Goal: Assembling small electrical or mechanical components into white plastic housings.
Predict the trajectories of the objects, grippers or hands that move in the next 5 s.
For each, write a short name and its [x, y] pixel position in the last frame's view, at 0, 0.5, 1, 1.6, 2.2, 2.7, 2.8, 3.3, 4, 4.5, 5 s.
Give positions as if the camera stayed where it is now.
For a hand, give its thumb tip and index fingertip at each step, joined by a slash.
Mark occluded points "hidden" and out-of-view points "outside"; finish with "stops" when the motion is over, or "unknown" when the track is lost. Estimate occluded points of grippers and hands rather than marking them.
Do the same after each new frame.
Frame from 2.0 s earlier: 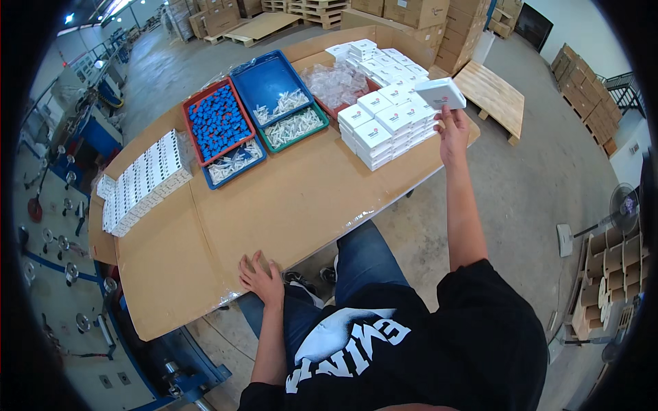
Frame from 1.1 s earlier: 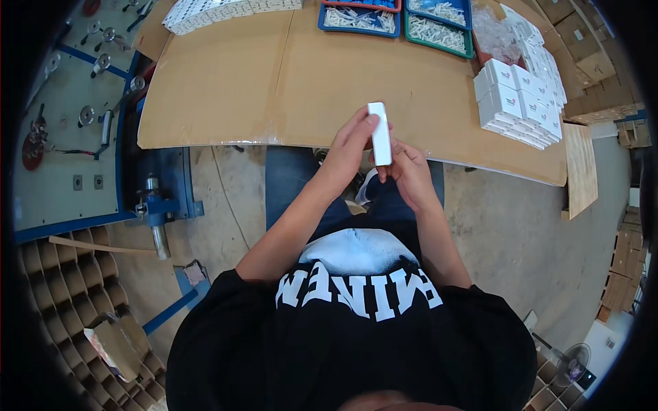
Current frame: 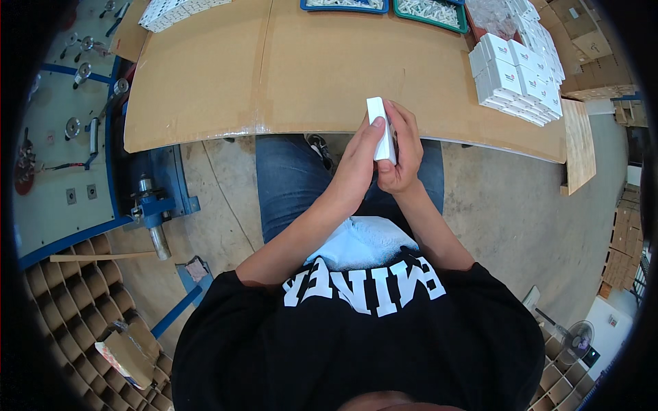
white plastic switch base: [380, 129] [381, 129] [379, 131] [369, 125] [359, 122] [358, 122] [355, 118] [358, 133] [351, 140] [350, 148] [358, 129]
white square switch cover plate: [386, 129] [385, 130] [383, 131] [374, 125] [365, 119] [366, 118] [364, 114] [363, 133] [358, 138] [358, 145] [368, 127]
left hand: [375, 117]/[390, 121] [375, 121]/[388, 119] [374, 122]/[387, 117] [369, 119]/[360, 90] [366, 125]/[350, 86] [365, 126]/[349, 88] [365, 125]/[346, 84] [378, 156]/[351, 88] [352, 163]/[349, 108] [353, 166]/[349, 114] [372, 165]/[335, 84]
right hand: [379, 162]/[389, 104] [387, 162]/[387, 106] [392, 163]/[387, 108] [377, 143]/[382, 102] [370, 141]/[369, 111] [373, 139]/[369, 109] [375, 136]/[369, 104] [370, 124]/[358, 110] [352, 139]/[348, 115] [363, 146]/[349, 120] [383, 125]/[362, 102]

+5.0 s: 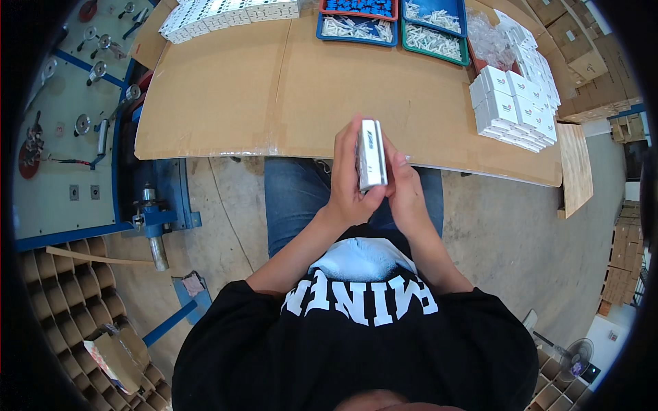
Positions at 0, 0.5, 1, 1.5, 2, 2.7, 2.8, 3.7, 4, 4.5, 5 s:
white plastic switch base: [369, 155] [377, 167] [375, 167] [376, 168] [374, 149] [355, 143] [354, 143] [356, 154] [357, 151] [372, 157] [374, 155]
white square switch cover plate: [378, 154] [383, 167] [382, 167] [383, 169] [383, 147] [362, 143] [362, 143] [362, 152] [363, 149] [377, 155] [380, 152]
left hand: [382, 187]/[351, 114] [350, 138]/[386, 142] [356, 139]/[386, 146] [358, 144]/[383, 147] [384, 157]/[362, 129] [353, 139]/[370, 140] [353, 140]/[369, 142] [349, 146]/[368, 149] [350, 140]/[368, 143] [377, 157]/[363, 124] [378, 164]/[370, 130]
right hand: [392, 153]/[373, 132] [369, 195]/[383, 136] [367, 199]/[377, 138] [380, 195]/[379, 139] [415, 138]/[380, 123] [367, 168]/[369, 139] [366, 166]/[368, 138] [371, 168]/[368, 144] [386, 153]/[374, 135] [376, 150]/[377, 132] [380, 160]/[378, 137]

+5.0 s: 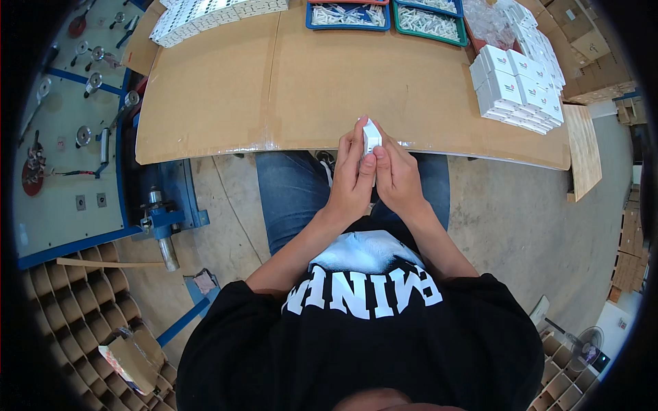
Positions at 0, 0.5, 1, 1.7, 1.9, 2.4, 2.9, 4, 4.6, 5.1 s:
white plastic switch base: [369, 144] [370, 144] [367, 156] [357, 166] [358, 166] [349, 149] [345, 159] [346, 150] [361, 158] [365, 137]
white square switch cover plate: [375, 141] [379, 139] [372, 154] [365, 162] [368, 162] [357, 151] [351, 157] [352, 147] [369, 157] [373, 135]
left hand: [374, 154]/[364, 119] [371, 155]/[363, 120] [382, 173]/[358, 117] [358, 177]/[357, 135] [358, 179]/[355, 135] [326, 144]/[341, 108] [334, 195]/[341, 123] [312, 127]/[351, 117] [342, 137]/[371, 135] [368, 140]/[366, 120]
right hand: [376, 149]/[374, 125] [384, 148]/[374, 127] [370, 143]/[357, 135] [372, 155]/[348, 165] [373, 157]/[349, 159] [358, 174]/[359, 131] [344, 162]/[348, 134] [354, 180]/[362, 127] [362, 187]/[367, 137] [394, 136]/[372, 116]

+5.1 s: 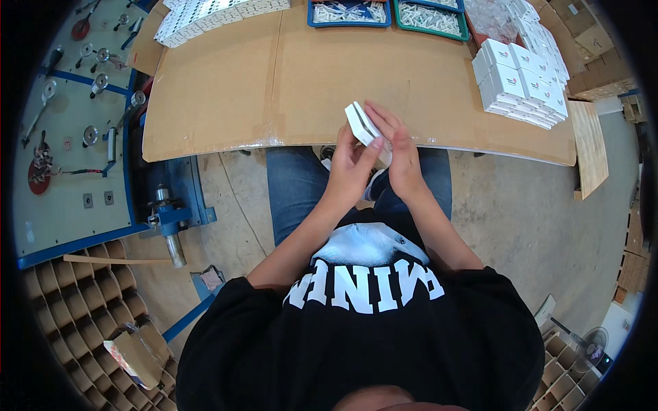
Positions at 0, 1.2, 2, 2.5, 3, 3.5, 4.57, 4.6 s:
white plastic switch base: [364, 132] [351, 138] [352, 146] [345, 141] [342, 146] [351, 117] [342, 75] [342, 75]
white square switch cover plate: [372, 129] [359, 135] [356, 142] [350, 141] [365, 135] [395, 118] [404, 75] [406, 76]
left hand: [367, 134]/[366, 115] [345, 130]/[367, 127] [345, 124]/[341, 109] [321, 132]/[345, 111] [307, 128]/[335, 104] [355, 121]/[335, 98] [367, 113]/[365, 97] [376, 117]/[374, 103]
right hand: [392, 129]/[371, 110] [371, 151]/[366, 124] [353, 160]/[358, 132] [351, 163]/[359, 136] [376, 143]/[368, 127] [413, 120]/[415, 114] [408, 94]/[416, 83] [412, 93]/[419, 83]

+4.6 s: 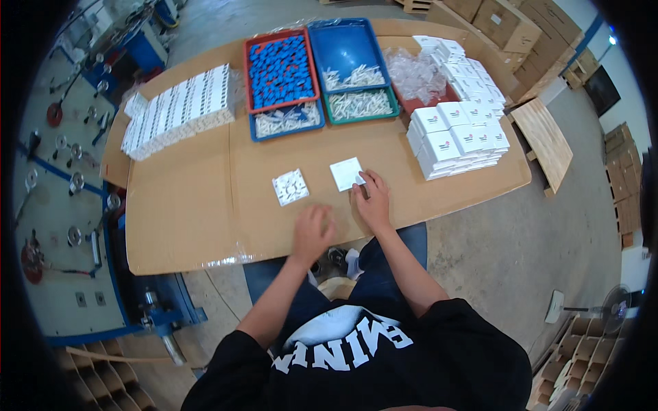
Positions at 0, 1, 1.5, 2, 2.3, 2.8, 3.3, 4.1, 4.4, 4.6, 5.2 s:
small clear plastic bag: hidden hidden hidden [441, 52] [432, 93] [361, 187] [337, 192] [321, 187] [327, 179] [334, 179] [324, 187]
left hand: [328, 220]/[324, 207] [385, 213]/[380, 209] [389, 214]/[384, 208] [389, 215]/[382, 209] [394, 205]/[386, 202] [344, 177]/[351, 180] [322, 189]/[330, 190] [306, 188]/[314, 187] [305, 187]/[312, 186] [313, 185]/[319, 187] [329, 200]/[330, 196]
right hand: [356, 187]/[361, 174] [442, 57]/[439, 57] [433, 59]/[431, 56] [454, 45]/[452, 41] [447, 96]/[442, 88] [383, 177]/[379, 174] [356, 179]/[350, 180] [362, 168]/[355, 167] [346, 177]/[341, 175] [354, 176]/[348, 172] [330, 198]/[335, 192]

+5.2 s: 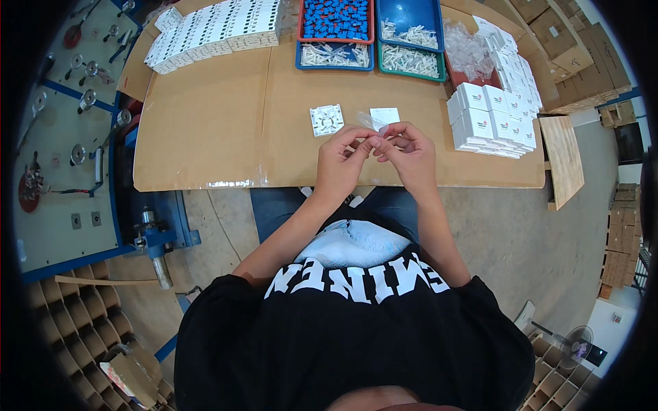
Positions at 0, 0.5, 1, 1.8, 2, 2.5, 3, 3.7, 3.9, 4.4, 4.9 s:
small clear plastic bag: [372, 126] [378, 130] [374, 152] [363, 160] [361, 156] [368, 154] [360, 154] stops
left hand: [375, 140]/[375, 137] [375, 153]/[373, 150] [367, 145]/[371, 148] [377, 169]/[371, 158] [374, 160]/[370, 155] [369, 150]/[376, 154] [358, 143]/[371, 154] [359, 146]/[368, 162] stops
right hand: [377, 138]/[380, 134] [390, 140]/[386, 134] [389, 154]/[390, 141] [385, 155]/[387, 143] [388, 150]/[383, 146] [379, 154]/[371, 158] [398, 112]/[392, 114] [414, 45]/[427, 39] [407, 40]/[419, 34] [418, 22]/[420, 18] [419, 48]/[422, 45]

